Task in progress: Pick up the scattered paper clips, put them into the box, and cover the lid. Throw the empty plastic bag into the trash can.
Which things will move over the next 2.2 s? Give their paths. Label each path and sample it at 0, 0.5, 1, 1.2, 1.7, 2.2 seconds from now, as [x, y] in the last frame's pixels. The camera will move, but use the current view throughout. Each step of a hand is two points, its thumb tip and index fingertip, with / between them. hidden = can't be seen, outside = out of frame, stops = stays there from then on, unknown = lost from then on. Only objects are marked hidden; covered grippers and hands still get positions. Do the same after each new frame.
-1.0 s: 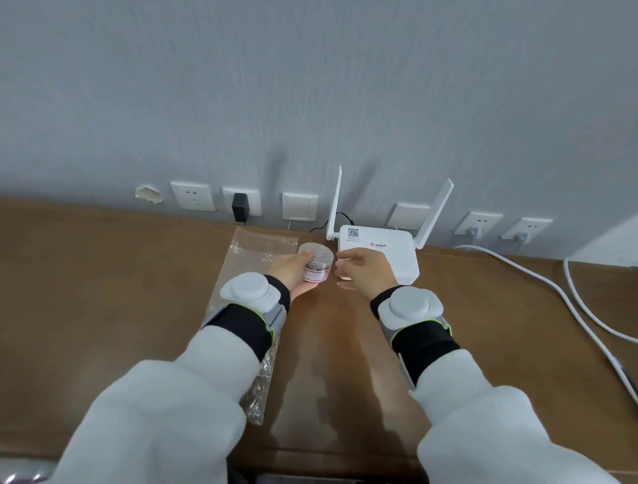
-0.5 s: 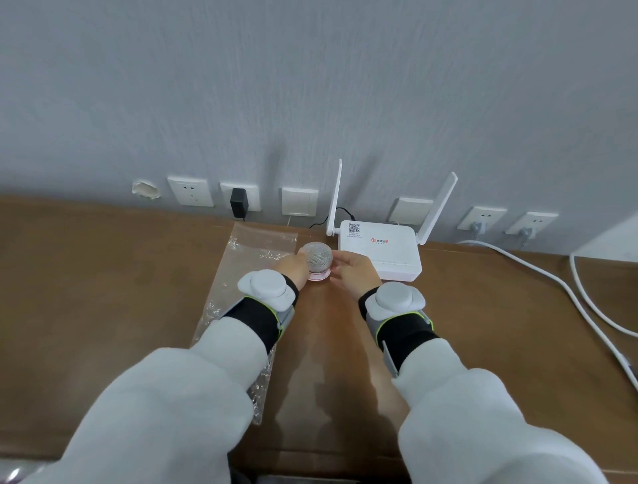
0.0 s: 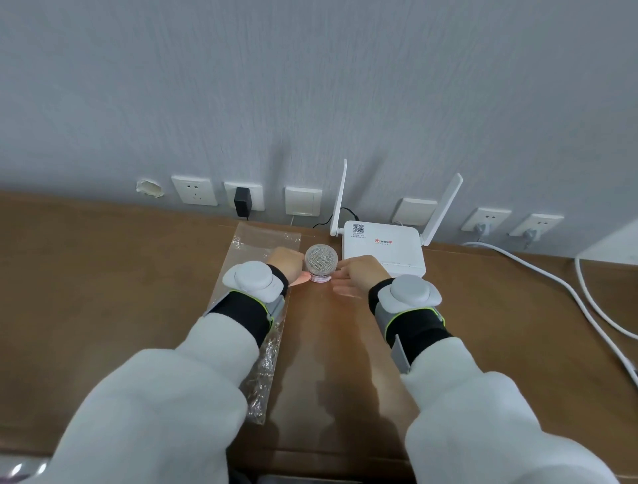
round clear paper clip box: [321, 262] [326, 250] stops
clear plastic bag: [253, 257] [253, 257] [253, 257] [234, 330] [128, 318] outside
left hand: [301, 258]/[303, 266] [305, 260]/[320, 252] [212, 296]/[206, 288] [211, 313]/[217, 306] [111, 301]/[124, 288] outside
right hand: [340, 272]/[335, 270] [339, 269]/[336, 264] [285, 297]/[284, 300] [278, 310]/[279, 312] [211, 288]/[197, 287] [3, 410]/outside

